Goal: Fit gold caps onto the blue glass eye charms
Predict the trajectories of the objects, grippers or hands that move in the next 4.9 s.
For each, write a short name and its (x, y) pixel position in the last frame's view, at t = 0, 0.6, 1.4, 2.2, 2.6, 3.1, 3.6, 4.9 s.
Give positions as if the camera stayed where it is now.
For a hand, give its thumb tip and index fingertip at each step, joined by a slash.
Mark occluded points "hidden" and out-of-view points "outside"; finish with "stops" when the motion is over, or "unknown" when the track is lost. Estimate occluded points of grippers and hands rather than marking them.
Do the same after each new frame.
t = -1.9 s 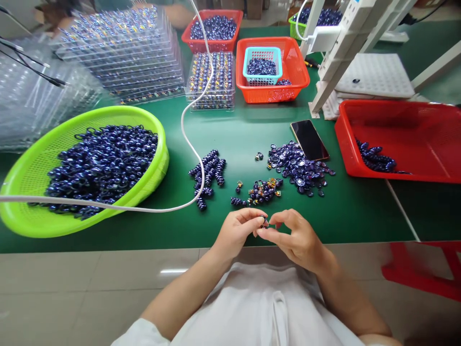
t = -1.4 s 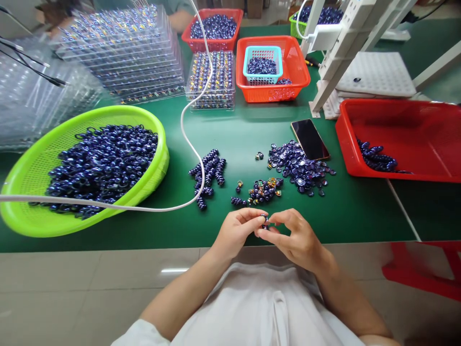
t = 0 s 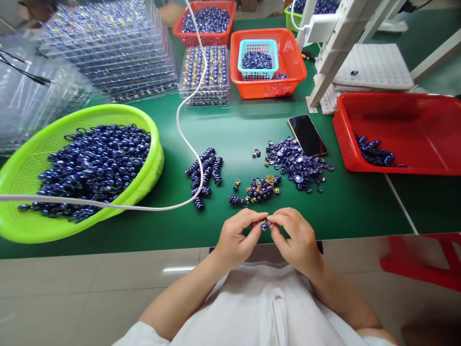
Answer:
small blue disc cap: hidden hidden (310, 190) (276, 209) (267, 211) (267, 214) (268, 217) (271, 223)
left hand: (262, 224)/(271, 217) (264, 225)/(274, 219) (260, 214)/(263, 206) (269, 214)/(271, 211) (264, 214)/(265, 206) (263, 219)/(269, 210) (265, 223)/(271, 214) (269, 223)/(268, 224)
right hand: (275, 224)/(267, 221) (274, 222)/(270, 224) (313, 196)/(309, 190) (277, 214)/(275, 210) (272, 219)/(270, 213) (271, 217)/(270, 216) (270, 218)/(266, 213) (272, 226)/(265, 219)

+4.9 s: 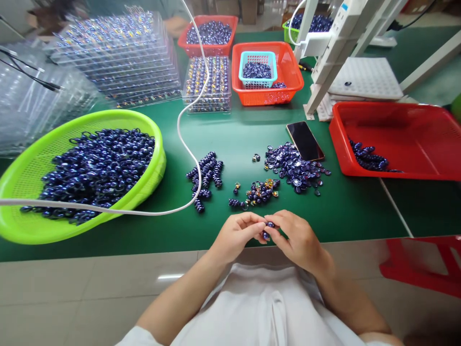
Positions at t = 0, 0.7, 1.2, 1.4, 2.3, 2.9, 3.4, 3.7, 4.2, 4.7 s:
blue and gold charm with metal clasp: hidden hidden hidden hidden hidden (268, 208) (274, 207) (274, 206) (278, 212) (274, 225)
left hand: (268, 225)/(268, 226) (270, 228)/(265, 229) (275, 237)/(275, 220) (272, 239)/(273, 223) unknown
right hand: (272, 229)/(265, 221) (273, 230)/(269, 225) (270, 231)/(262, 226) (268, 234)/(259, 228) (285, 191)/(274, 178) (274, 208)/(266, 203) (282, 206)/(274, 203) (280, 208)/(274, 204) (285, 214)/(281, 209) (285, 229)/(279, 228)

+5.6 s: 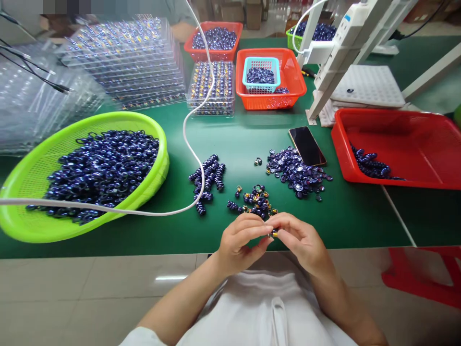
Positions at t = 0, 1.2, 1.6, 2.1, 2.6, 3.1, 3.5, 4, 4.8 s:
blue and gold charm with metal clasp: (274, 235) (267, 235) (264, 229) (266, 230) (269, 224) (267, 224) (267, 224) hidden hidden
blue charm with loop: hidden (225, 202) (255, 216) (262, 218) (265, 223) (265, 225) (265, 224) (260, 224) (268, 224)
left hand: (268, 238)/(275, 230) (219, 209)/(227, 201) (253, 223)/(250, 214) (264, 220)/(264, 211) (265, 229)/(271, 218) (265, 230)/(271, 220) (265, 231)/(270, 220) (261, 222)/(262, 219) (271, 225)/(271, 215)
right hand: (276, 231)/(269, 230) (271, 233)/(271, 239) (270, 229)/(267, 232) (273, 232)/(269, 232) (275, 222)/(274, 228) (270, 224)/(270, 229) (267, 223)/(271, 228) (274, 229)/(273, 225) (275, 221)/(274, 224)

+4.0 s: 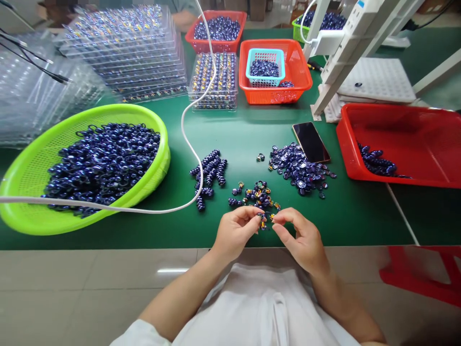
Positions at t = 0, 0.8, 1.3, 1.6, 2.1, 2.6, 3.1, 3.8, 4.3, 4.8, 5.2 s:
blue charm with loop: (261, 220) (270, 220) (268, 226) (268, 226) (272, 229) (270, 228) (269, 229) (273, 229) (278, 231) (271, 221) (262, 218)
left hand: (263, 218)/(264, 216) (273, 222)/(273, 212) (270, 220)/(271, 219) (270, 220)/(270, 217) (272, 224)/(274, 219) (268, 226)/(273, 221) (267, 229)/(273, 223) (269, 228)/(273, 221) (274, 230)/(280, 227) (270, 219)/(271, 215) (265, 216)/(265, 211)
right hand: (276, 226)/(275, 222) (277, 217)/(276, 221) (278, 226)/(271, 223) (277, 236)/(263, 238) (281, 230)/(272, 222) (278, 229)/(270, 218) (277, 229)/(270, 220) (279, 225)/(276, 226) (283, 226)/(280, 229) (323, 197)/(318, 193) (324, 197)/(318, 193)

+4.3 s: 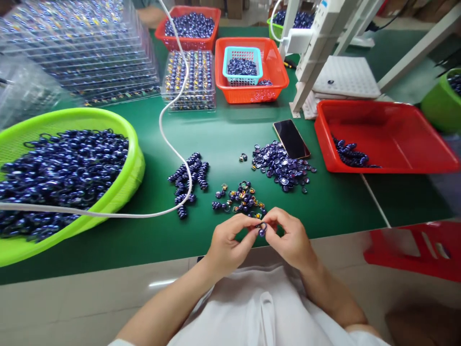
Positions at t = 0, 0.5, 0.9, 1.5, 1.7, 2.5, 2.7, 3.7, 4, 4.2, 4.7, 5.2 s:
blue charm with loop: (262, 231) (255, 221) (246, 219) (255, 224) (249, 221) (250, 224) (253, 224) (254, 230) (254, 227) (253, 223) (254, 231) (255, 233)
small blue disc cap: hidden (304, 189) (304, 188) (262, 209) (258, 210) (251, 218) (253, 218) (254, 223) (255, 221) (254, 219) (257, 225) (256, 232)
left hand: (259, 230)/(264, 226) (253, 219)/(255, 215) (248, 217)/(248, 212) (257, 223)/(258, 218) (250, 218)/(250, 213) (249, 222)/(249, 214) (248, 224)/(253, 216) (247, 230)/(257, 223) (247, 228)/(257, 219) (254, 230)/(255, 216) (253, 225)/(254, 225) (262, 241)/(264, 226)
right hand: (268, 225)/(264, 228) (306, 192)/(301, 188) (307, 191)/(301, 188) (265, 214)/(261, 209) (261, 214)/(257, 208) (257, 224)/(254, 219) (257, 222)/(255, 219) (254, 226)/(251, 222) (256, 224)/(252, 221) (260, 222)/(255, 219) (259, 230)/(250, 221) (257, 237)/(251, 236)

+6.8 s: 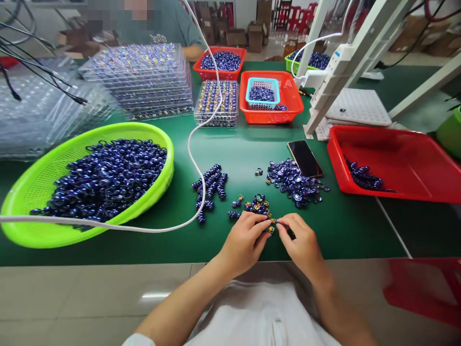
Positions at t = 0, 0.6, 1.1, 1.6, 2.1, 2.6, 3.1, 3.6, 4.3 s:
blue and gold charm with metal clasp: (273, 225) (279, 235) (272, 245) (270, 244) (276, 241) (268, 243) (273, 240) (264, 239) (268, 235)
blue charm with loop: hidden hidden hidden hidden hidden (234, 204) (232, 211) (263, 222) (266, 232)
left hand: (267, 233)/(275, 223) (274, 236)/(276, 233) (276, 245)/(274, 247) (267, 247)/(269, 245) (240, 221)/(244, 215) (234, 207)/(235, 205) (235, 212)/(238, 209) (265, 224)/(262, 216) (267, 239)/(270, 229)
right hand: (281, 226)/(277, 226) (281, 242)/(274, 225) (276, 253)/(270, 242) (277, 244)/(274, 244) (283, 243)/(283, 249) (276, 244)/(275, 248) (280, 240)/(280, 245) (271, 244)/(266, 244) (272, 233)/(273, 240)

